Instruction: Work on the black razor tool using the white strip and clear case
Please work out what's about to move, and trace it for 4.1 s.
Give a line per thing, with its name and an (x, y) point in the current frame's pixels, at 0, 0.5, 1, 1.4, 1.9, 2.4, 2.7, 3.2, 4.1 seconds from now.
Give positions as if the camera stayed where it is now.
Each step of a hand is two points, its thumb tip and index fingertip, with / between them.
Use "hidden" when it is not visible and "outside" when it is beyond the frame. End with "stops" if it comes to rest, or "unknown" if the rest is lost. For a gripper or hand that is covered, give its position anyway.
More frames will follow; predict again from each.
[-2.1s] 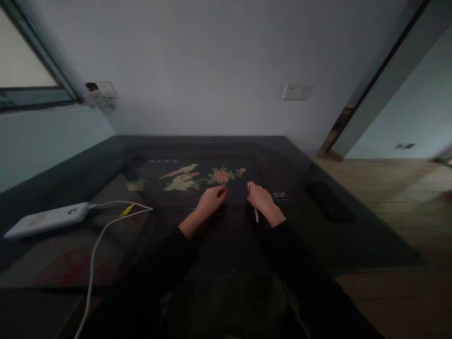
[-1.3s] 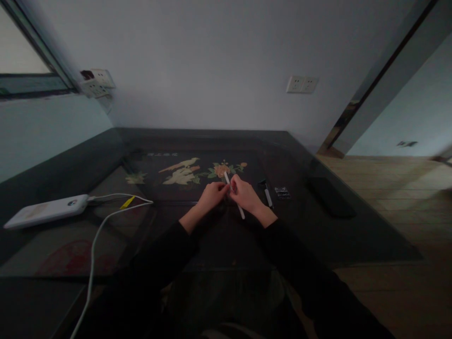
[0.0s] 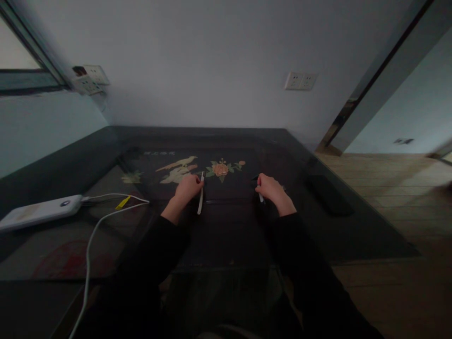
white long-handled cleaning brush: (201, 193) (202, 194) (203, 195) (203, 195) (202, 196) (203, 199) (203, 198) (203, 198) (204, 176)
black and silver razor handle: (261, 195) (228, 199) (226, 199) stops
black razor blade cartridge: (255, 180) (224, 185) (223, 184) (222, 185) (222, 185) (222, 185) (222, 184) stops
small clear plastic case: (281, 191) (281, 191) (281, 191) (280, 189) (250, 190) (244, 190) stops
left hand: (202, 183)/(201, 187) (203, 185)/(201, 188) (204, 185)/(203, 189) (204, 186)/(202, 188) (204, 186)/(202, 184) (206, 186)/(204, 183) (205, 183)/(202, 183) (204, 189)/(202, 189) (212, 192)/(217, 191)
right hand: (259, 189)/(257, 185) (226, 194)/(223, 193) (224, 186)/(224, 186) (278, 197)/(271, 183) (249, 197)/(244, 185) (242, 198)/(239, 186) (226, 218)/(220, 205) (221, 214)/(219, 208) (243, 202)/(242, 189)

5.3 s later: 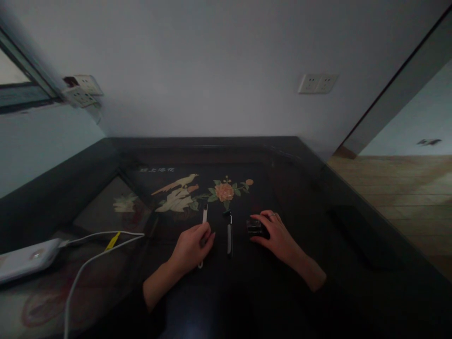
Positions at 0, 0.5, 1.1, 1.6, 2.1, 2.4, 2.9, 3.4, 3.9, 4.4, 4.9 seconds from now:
left hand: (211, 233)/(204, 241) (203, 232)/(201, 234) (206, 229)/(204, 228) (237, 277)/(233, 286) (242, 305)/(235, 310) (242, 300)/(236, 303) (236, 295)/(230, 301) (233, 290)/(233, 296) stops
right hand: (252, 236)/(250, 217) (228, 261)/(220, 246) (229, 251)/(224, 241) (231, 251)/(226, 239) (251, 284)/(256, 290) (254, 285)/(258, 287) (254, 283)/(258, 286) (252, 278)/(257, 282) stops

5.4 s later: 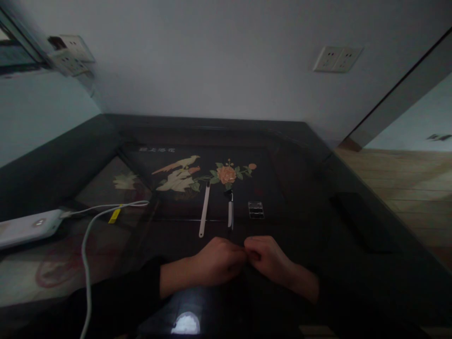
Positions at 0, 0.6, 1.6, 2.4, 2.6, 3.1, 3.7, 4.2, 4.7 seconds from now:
black and silver razor handle: (230, 212) (230, 212) (230, 212) (230, 212) (230, 212) (230, 212) (230, 212) (229, 208) (245, 197)
left hand: (234, 265)/(234, 271) (235, 264)/(235, 271) (235, 264)/(236, 271) (235, 263)/(237, 269) (236, 263)/(237, 269) (234, 263)/(233, 271) (226, 228)/(221, 232) (230, 235)/(227, 236) (224, 206)/(222, 210)
right hand: (253, 256)/(257, 258) (253, 255)/(257, 259) (253, 255)/(257, 258) (253, 255)/(257, 258) (253, 255)/(257, 258) (244, 243)/(247, 248) (236, 206)/(236, 207) (227, 203)/(232, 201) (239, 197)/(244, 195)

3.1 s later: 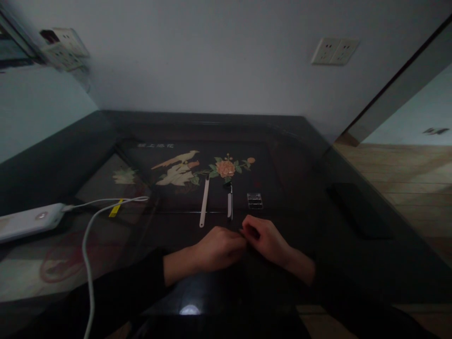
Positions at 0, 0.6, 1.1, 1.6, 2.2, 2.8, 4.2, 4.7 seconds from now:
black and silver razor handle: (230, 203) (230, 203) (228, 201) (244, 188) (248, 208) (245, 207) (241, 205) (241, 204)
black razor blade cartridge: (227, 186) (227, 186) (225, 187) (226, 179) (227, 196) stops
left hand: (233, 251)/(233, 258) (225, 218)/(220, 222) (230, 224)/(226, 226) (223, 196)/(221, 200) (228, 199)/(228, 192) (230, 203)/(228, 193) (229, 206)/(228, 196) (227, 207)/(227, 195)
right hand: (243, 232)/(245, 236) (235, 197)/(235, 199) (226, 195)/(231, 193) (238, 188)/(242, 186) (243, 206)/(234, 195) (242, 208)/(232, 194) (244, 209)/(231, 195) (246, 208)/(233, 193)

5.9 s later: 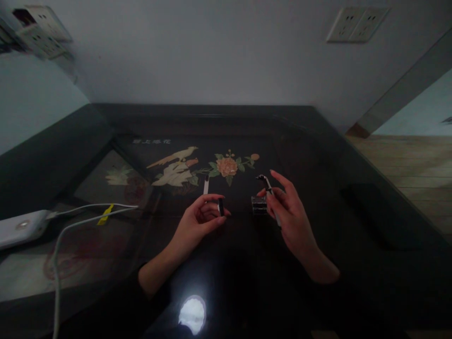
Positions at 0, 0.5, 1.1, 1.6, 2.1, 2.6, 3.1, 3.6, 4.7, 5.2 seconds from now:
white long-handled cleaning brush: (206, 191) (206, 191) (206, 191) (206, 191) (206, 191) (206, 191) (200, 211) (208, 212) (256, 215) (255, 212)
black and silver razor handle: (272, 200) (254, 214) (232, 214) (229, 210) (234, 211) (231, 214) (235, 202) stops
black razor blade cartridge: (221, 207) (214, 202) (207, 197) (211, 199) (210, 198) (197, 191) (192, 185) (200, 191) (237, 219) (239, 223)
left hand: (228, 220)/(223, 199) (220, 214)/(216, 195) (213, 207)/(211, 193) (215, 207)/(214, 193) (213, 205)/(213, 193) (194, 190)/(204, 188) (189, 188)/(197, 184) (205, 202)/(202, 183) (243, 232)/(236, 210) (244, 235)/(238, 214)
right hand: (266, 195)/(269, 174) (252, 203)/(244, 194) (233, 203)/(231, 202) (229, 201)/(229, 197) (233, 199)/(234, 196) (233, 199)/(233, 201) (203, 201)/(205, 194) (201, 196)/(202, 191) (238, 218)/(240, 220) (237, 221)/(242, 226)

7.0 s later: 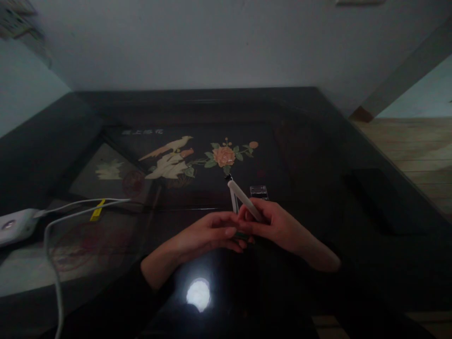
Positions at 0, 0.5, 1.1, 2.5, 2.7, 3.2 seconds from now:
white long-handled cleaning brush: (252, 209) (248, 202) (242, 206) stops
black razor blade cartridge: (242, 234) (218, 195) (215, 194) (214, 192) stops
left hand: (237, 232)/(245, 228) (215, 196)/(217, 187) (214, 195)/(215, 187) (211, 193)/(213, 189) stops
right hand: (235, 226)/(239, 222) (245, 203)/(232, 194) (236, 208)/(225, 203) (236, 209)/(228, 203) stops

